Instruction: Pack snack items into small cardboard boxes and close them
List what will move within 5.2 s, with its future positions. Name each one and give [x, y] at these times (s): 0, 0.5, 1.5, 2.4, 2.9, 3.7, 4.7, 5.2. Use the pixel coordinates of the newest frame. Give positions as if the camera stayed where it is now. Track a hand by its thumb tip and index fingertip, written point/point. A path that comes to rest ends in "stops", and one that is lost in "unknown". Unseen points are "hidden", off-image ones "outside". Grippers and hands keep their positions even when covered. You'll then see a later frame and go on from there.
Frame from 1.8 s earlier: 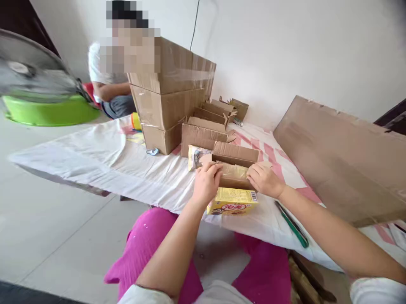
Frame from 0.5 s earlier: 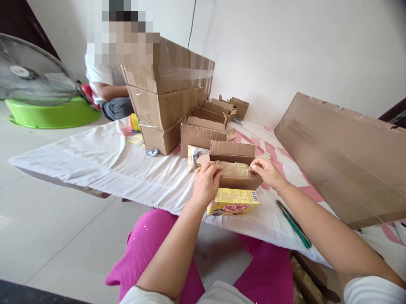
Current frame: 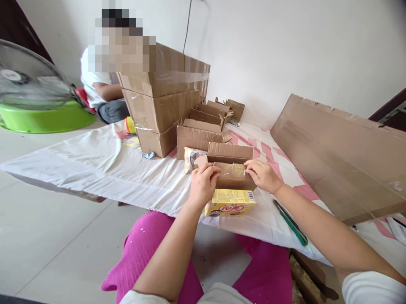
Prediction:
small open cardboard box: [230, 170] [230, 170] [235, 171] [234, 171] [235, 171] [235, 171] stops
right hand: [248, 169]/[247, 174] [248, 167]/[248, 171] [259, 171]/[257, 173] [260, 164]/[261, 168] [249, 172]/[253, 177] [249, 179]/[250, 182] [248, 176]/[252, 176] [253, 178]/[249, 182]

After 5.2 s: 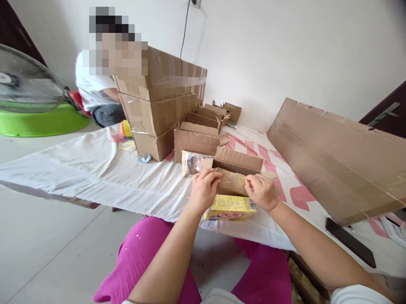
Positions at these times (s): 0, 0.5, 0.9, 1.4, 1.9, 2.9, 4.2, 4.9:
right hand: [250, 180]/[247, 185] [248, 185]/[245, 190] [248, 186]/[246, 187] [247, 180]/[247, 180] [250, 184]/[244, 189] [245, 179]/[244, 183] [247, 188]/[248, 191] [245, 185]/[246, 189]

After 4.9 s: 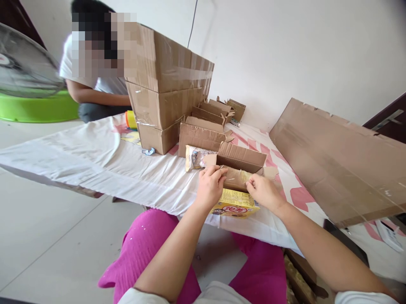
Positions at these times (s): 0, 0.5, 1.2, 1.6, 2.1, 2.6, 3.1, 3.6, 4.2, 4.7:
small open cardboard box: [237, 170] [236, 169] [236, 169] [233, 166] [231, 166] [231, 165] [231, 165] [232, 166] [235, 167] [238, 168]
strip of clear tape: [239, 177] [241, 176] [241, 178] [245, 166] [243, 167] [242, 168] [245, 169] [245, 166] [247, 166] [248, 164]
right hand: [249, 183]/[250, 187] [245, 179]/[250, 185] [244, 186]/[245, 188] [249, 173]/[250, 172] [244, 175]/[247, 174] [242, 177]/[246, 181] [252, 166]/[251, 174] [247, 172]/[244, 173] [250, 163]/[249, 165] [251, 159]/[252, 162]

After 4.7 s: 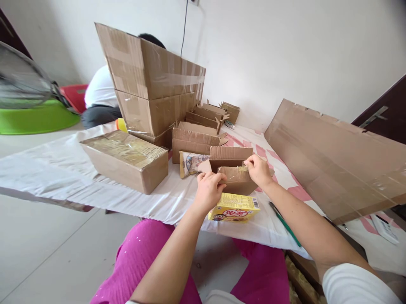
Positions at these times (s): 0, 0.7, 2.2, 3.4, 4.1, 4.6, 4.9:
small open cardboard box: [233, 171] [234, 172] [245, 190] [242, 189] [245, 191] stops
strip of clear tape: [243, 167] [262, 159] outside stops
left hand: [222, 184]/[225, 182] [221, 185]/[224, 183] [236, 203]/[231, 199] [235, 196]/[233, 184] [235, 200]/[232, 177] stops
right hand: [246, 162]/[247, 164] [268, 147]/[267, 148] [263, 151]/[261, 153] [253, 181]/[256, 179] [243, 175]/[240, 176] [245, 173]/[239, 173] [244, 176]/[242, 179]

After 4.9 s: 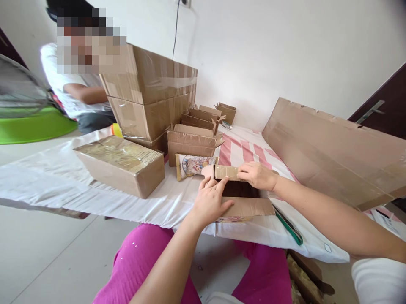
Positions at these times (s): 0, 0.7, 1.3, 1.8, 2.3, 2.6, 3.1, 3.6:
small open cardboard box: [242, 192] [242, 193] [244, 192] [246, 190] [249, 183] [249, 185] [202, 180] [194, 177]
strip of clear tape: [230, 173] [230, 173] [255, 176] [281, 173] [271, 200] [265, 217] stops
left hand: [232, 200]/[229, 179] [233, 201]/[230, 180] [232, 201]/[232, 180] [230, 196]/[229, 175] [227, 197]/[223, 179] [216, 186]/[219, 185] [166, 181]/[157, 169] [193, 199]/[174, 183]
right hand: [240, 176]/[238, 180] [252, 172]/[249, 176] [264, 169]/[261, 172] [288, 178]/[293, 180] unknown

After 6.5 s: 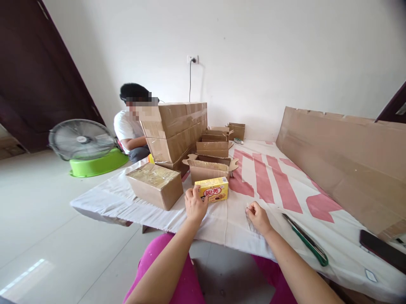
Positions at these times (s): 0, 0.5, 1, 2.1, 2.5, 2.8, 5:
yellow snack box: [212, 190] [210, 189] [208, 181] [207, 177] stops
strip of clear tape: [248, 211] [248, 213] [249, 211] [250, 233] [256, 233] [247, 226] hidden
left hand: [205, 195]/[198, 185] [215, 201]/[213, 184] [209, 187]/[208, 174] [249, 228]/[244, 228] [253, 235]/[248, 228] [248, 225]/[245, 226] [133, 173]/[123, 173]
right hand: [247, 210]/[251, 212] [248, 209]/[252, 212] [247, 208]/[252, 211] [250, 231]/[247, 231] [265, 227]/[263, 227] [257, 234]/[254, 223] unknown

